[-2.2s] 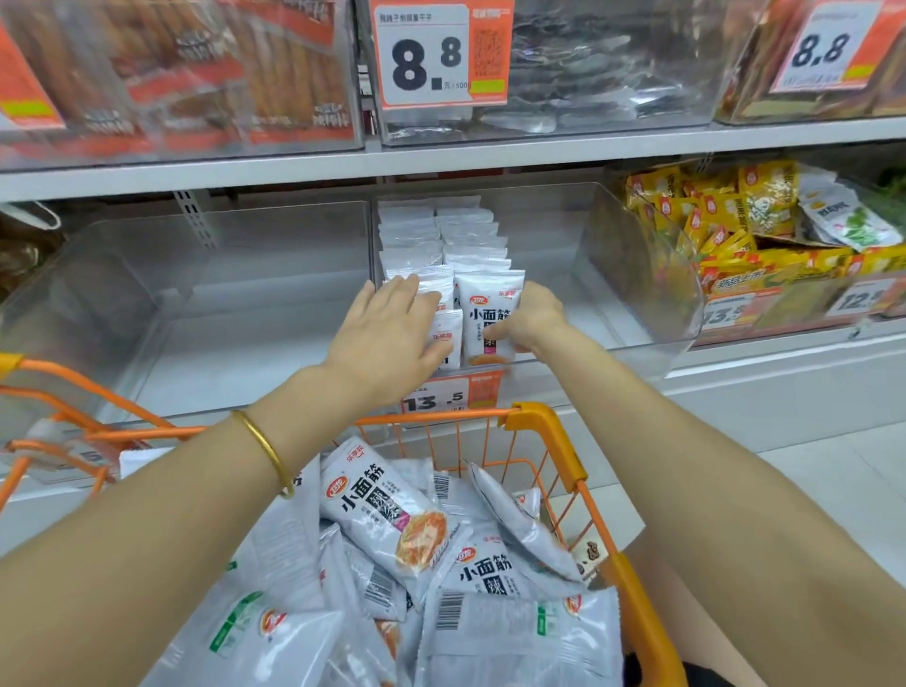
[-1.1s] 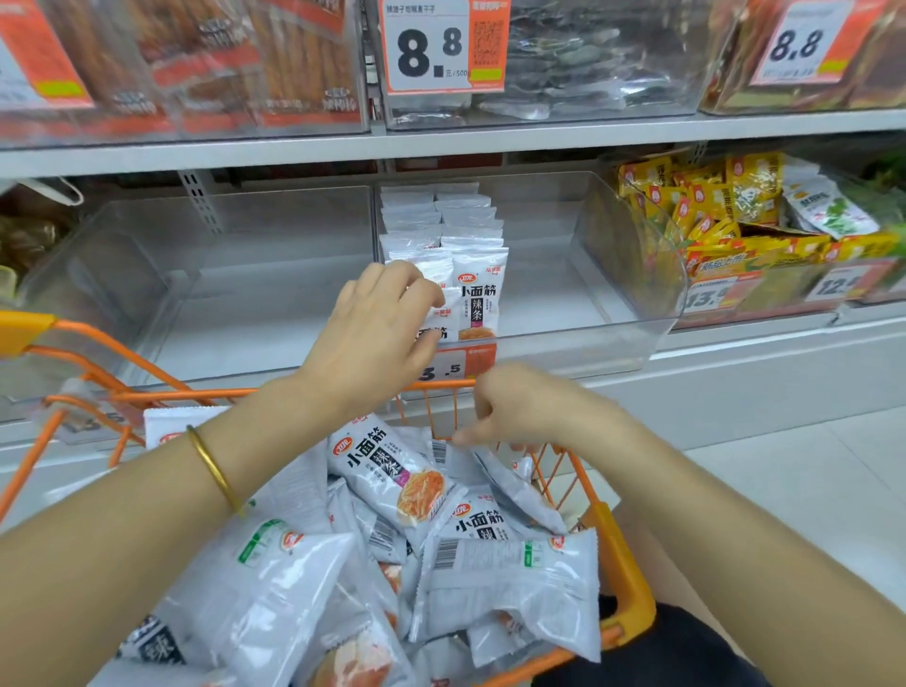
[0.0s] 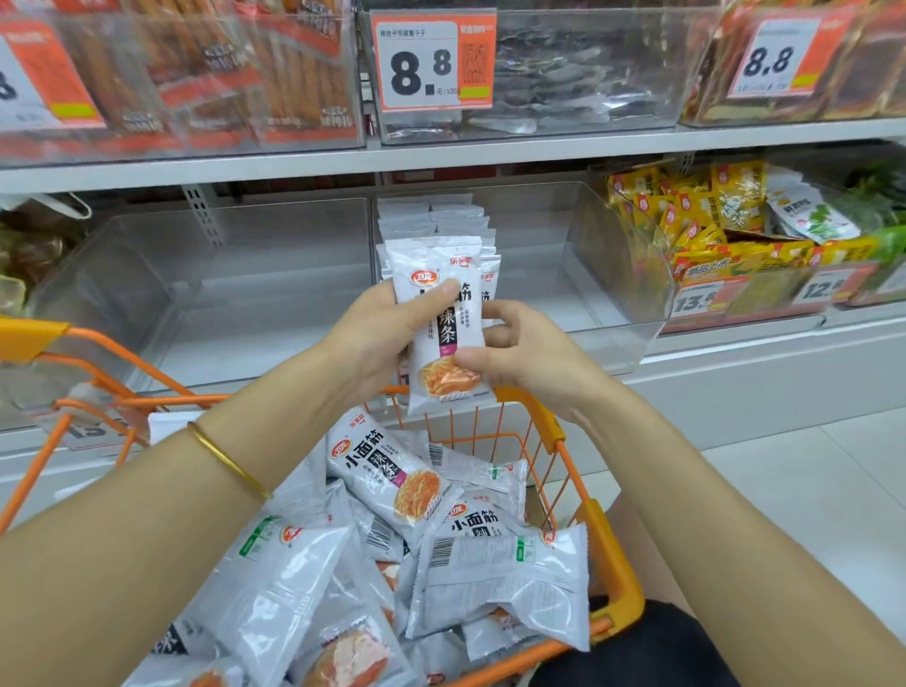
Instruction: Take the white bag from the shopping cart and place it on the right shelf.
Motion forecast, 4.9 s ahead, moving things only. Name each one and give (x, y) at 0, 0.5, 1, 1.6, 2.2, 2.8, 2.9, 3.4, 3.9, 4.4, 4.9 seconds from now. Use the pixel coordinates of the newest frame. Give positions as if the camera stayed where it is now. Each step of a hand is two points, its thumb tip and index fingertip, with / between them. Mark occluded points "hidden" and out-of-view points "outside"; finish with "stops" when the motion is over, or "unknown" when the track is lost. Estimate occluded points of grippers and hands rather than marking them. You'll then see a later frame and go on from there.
white snack bag: (442, 323) (504, 260) (476, 303) (481, 305) (481, 305) (481, 305) (481, 305) (481, 305) (481, 305) hidden hidden
white snack bag: (503, 581) (503, 581) (503, 581) (503, 581) (526, 423) (457, 363) (458, 345) (476, 342) (524, 214) (477, 306) (467, 310)
left hand: (453, 289)/(463, 287) (442, 292)/(423, 264) (441, 330)/(433, 280) (433, 336)/(437, 309) (442, 323)/(427, 343) (452, 312)/(463, 309) (454, 303)/(462, 299) (447, 355)/(449, 330) (447, 289)/(433, 258) (430, 330)/(434, 276) (369, 333)/(383, 301)
right hand: (453, 358)/(463, 318) (499, 285)/(505, 267) (473, 337)/(492, 318) (493, 525)/(489, 500) (520, 411)/(506, 380) (482, 352)/(498, 324) (464, 380)/(473, 353) (528, 320)/(534, 321) (524, 226)/(529, 217) (482, 328)/(501, 314) (444, 337)/(449, 332)

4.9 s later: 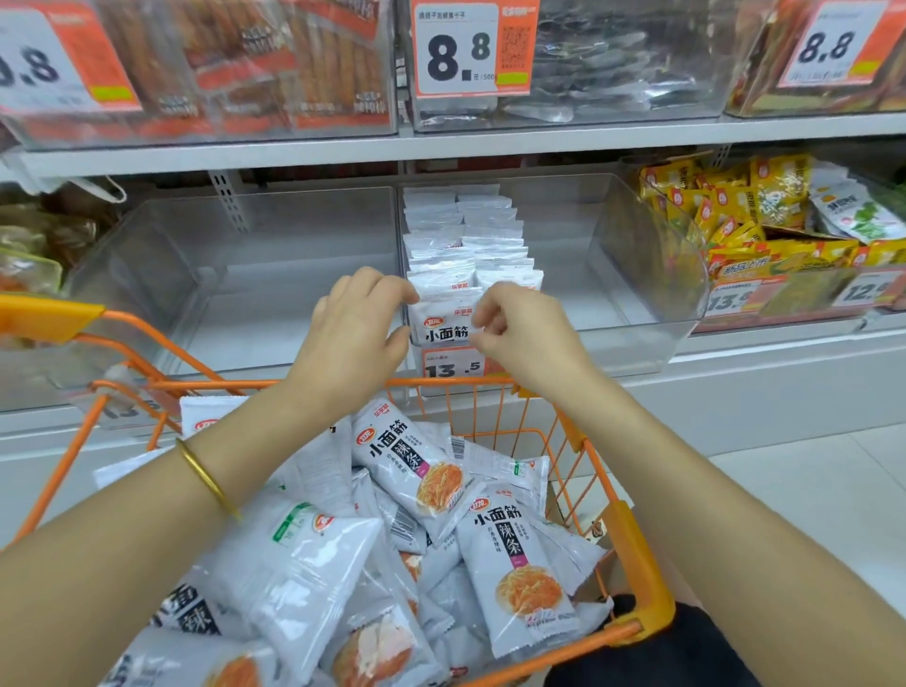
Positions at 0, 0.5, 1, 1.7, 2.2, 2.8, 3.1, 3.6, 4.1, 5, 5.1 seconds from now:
white snack bag: (411, 463) (437, 450) (541, 251) (509, 304) stops
white snack bag: (294, 569) (294, 569) (294, 569) (294, 569) (294, 569) (294, 569) (330, 530) (493, 345) (538, 301) (538, 234) (533, 233)
left hand: (396, 324)/(411, 293) (408, 320)/(420, 294) (444, 313)/(454, 267) (449, 322)/(456, 273) (444, 322)/(451, 272) (400, 325)/(412, 279) (387, 323)/(407, 299) (480, 387)/(469, 345) (534, 317)/(538, 320) (508, 239)/(499, 219) (510, 240)/(501, 221)
right hand: (472, 330)/(477, 325) (424, 460)/(431, 447) (533, 278)/(539, 251) (509, 324)/(519, 321) (523, 334)/(524, 328) (492, 341)/(481, 331) (330, 487)/(365, 475) (507, 327)/(487, 331) (533, 259)/(527, 277) (533, 246)/(547, 233) (531, 244)/(543, 229)

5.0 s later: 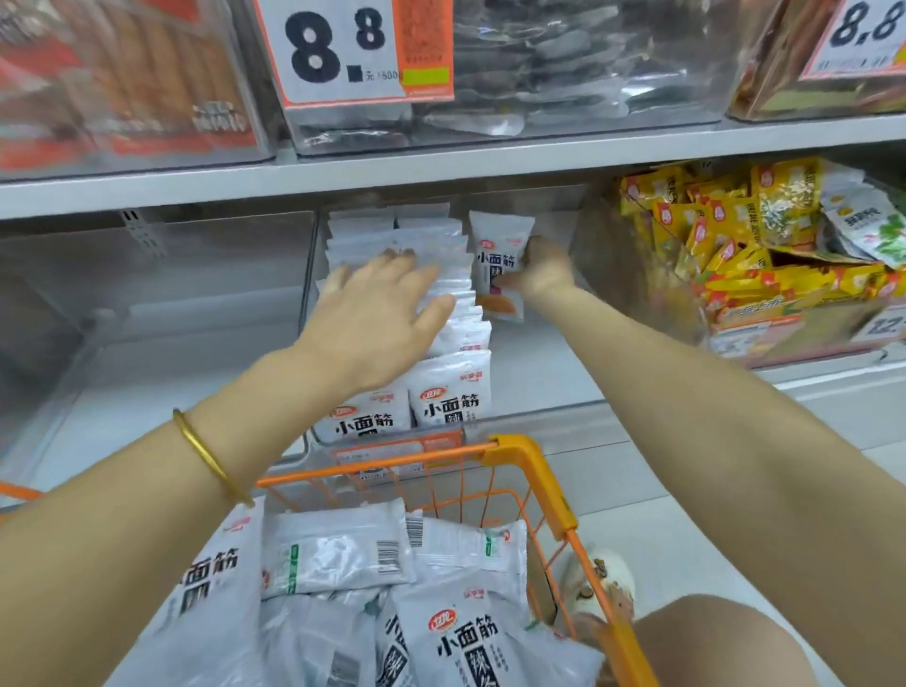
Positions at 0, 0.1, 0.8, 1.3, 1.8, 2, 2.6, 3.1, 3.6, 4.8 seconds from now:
white snack bag: (498, 262) (495, 258) (483, 241) (477, 254) (477, 254) (477, 254) (477, 254) (477, 254) (477, 254) hidden
white snack bag: (470, 637) (470, 637) (470, 637) (470, 637) (500, 611) (493, 548) (582, 287) (502, 266) (492, 252) (484, 238)
left hand: (445, 291)/(439, 258) (448, 291)/(442, 260) (444, 293)/(444, 256) (419, 435)/(430, 416) (430, 538)/(437, 505) (466, 497)/(451, 494) (477, 285)/(471, 273) (471, 307)/(462, 272) (468, 305)/(460, 269) (314, 502)/(333, 488)
right hand: (493, 277)/(511, 258) (492, 272)/(506, 251) (488, 265)/(508, 248) (449, 493)/(455, 496) (447, 654)/(456, 576) (444, 582)/(430, 524) (570, 299)/(569, 302) (493, 282)/(514, 264) (474, 280)/(508, 261) (378, 540)/(357, 495)

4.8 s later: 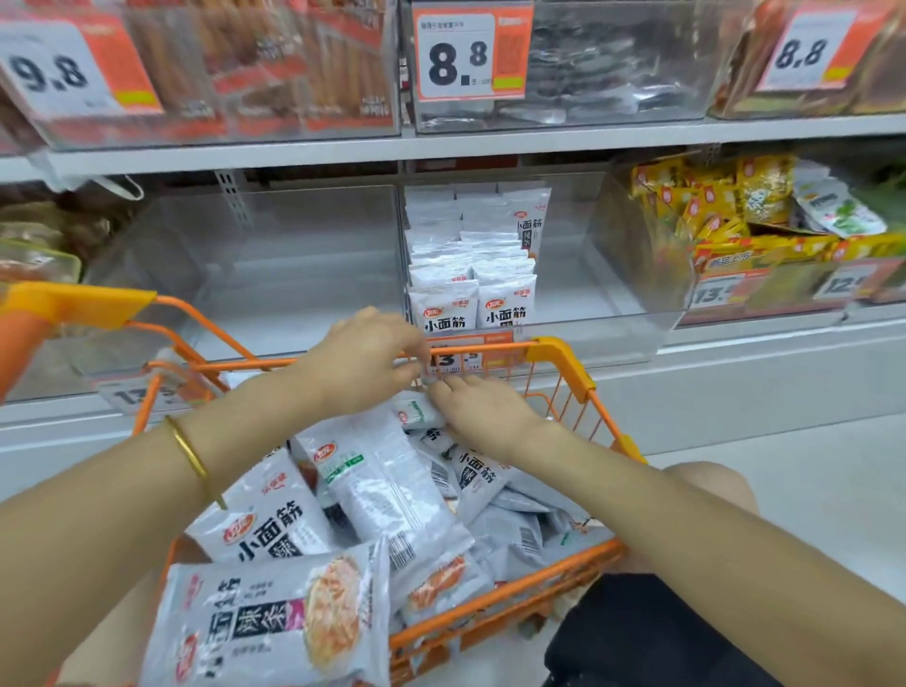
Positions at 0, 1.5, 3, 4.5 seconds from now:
white snack bag: (419, 411) (529, 240) (534, 216) (534, 216)
white snack bag: (382, 489) (382, 489) (440, 465) (537, 252)
left hand: (423, 358)/(432, 355) (523, 250)/(516, 227) (410, 388)/(408, 374) (517, 251)/(508, 229)
right hand: (452, 409)/(435, 380) (516, 263)/(525, 251) (418, 439)/(412, 413) (531, 274)/(541, 265)

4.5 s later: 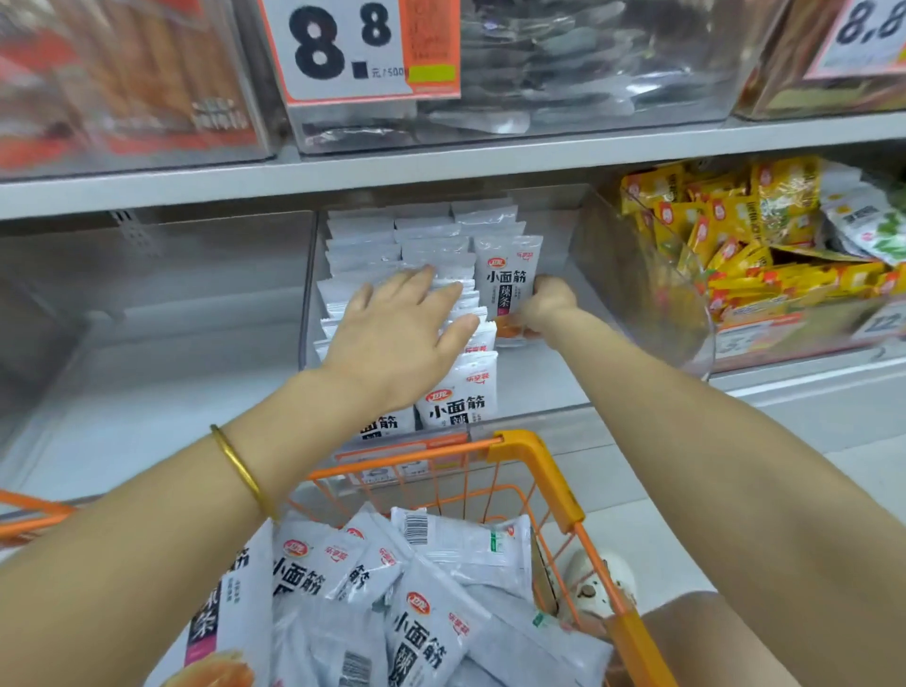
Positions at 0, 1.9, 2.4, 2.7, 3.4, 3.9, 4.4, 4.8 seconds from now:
white snack bag: hidden outside (444, 594) (516, 562) (565, 294) (502, 287) stops
left hand: (469, 313)/(459, 274) outside (424, 539)/(412, 491) (482, 517)/(456, 458) (429, 386)/(406, 316) (429, 409)/(403, 320) (415, 404)/(395, 319) (457, 467)/(471, 412)
right hand: (500, 314)/(512, 300) outside (491, 507)/(499, 502) (554, 485)/(558, 476) (551, 313)/(554, 302) (497, 313)/(508, 297) (523, 309)/(541, 280) (516, 497)/(512, 501)

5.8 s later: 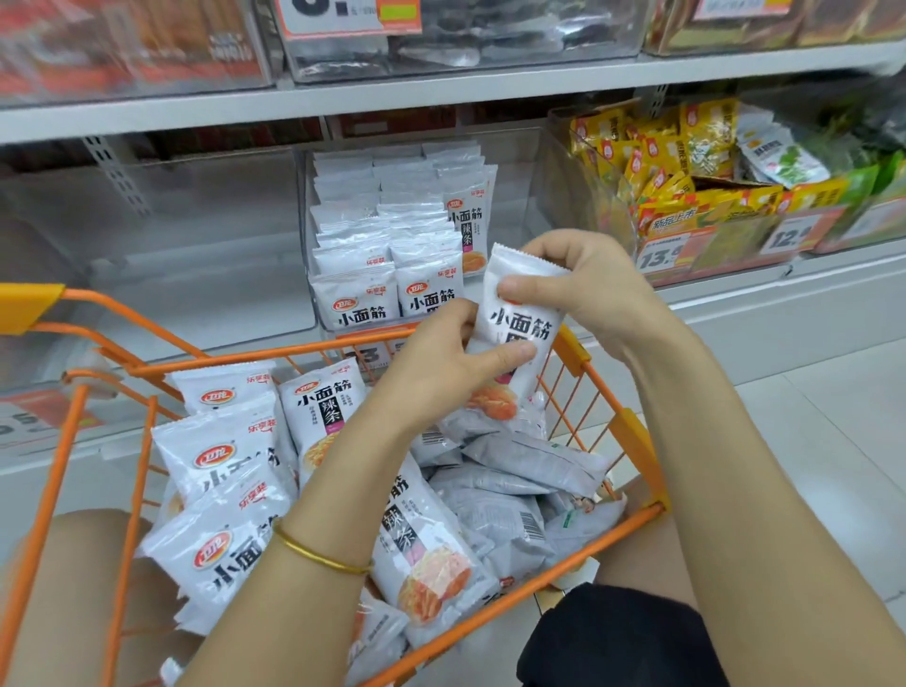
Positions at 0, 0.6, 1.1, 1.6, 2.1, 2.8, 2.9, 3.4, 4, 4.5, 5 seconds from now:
white snack bag: (507, 337) (499, 234) (472, 230) (468, 231) (468, 231) (468, 231) (468, 231) (468, 231) (468, 231) (468, 231) hidden
white snack bag: (493, 408) (493, 408) (493, 408) (493, 408) (471, 412) (524, 389) (540, 364) (497, 332) (489, 337) (511, 264) (484, 235)
left hand: (528, 345)/(506, 323) (448, 257)/(445, 235) (444, 300)/(436, 245) (435, 295)/(436, 246) (444, 301)/(465, 272) (515, 326)/(508, 300) (540, 372)/(525, 313) (501, 307)/(488, 329) (498, 309)/(488, 314) (446, 281)/(435, 263) (436, 324)/(436, 275)
right hand: (494, 289)/(512, 278) (507, 216)/(506, 231) (468, 232)/(478, 223) (489, 211)/(511, 193) (466, 443)/(472, 396) (485, 359)/(505, 353) (500, 334)/(512, 342) (508, 273)/(505, 290) (524, 253)/(505, 295) (508, 268)/(499, 284) (490, 279)/(491, 258)

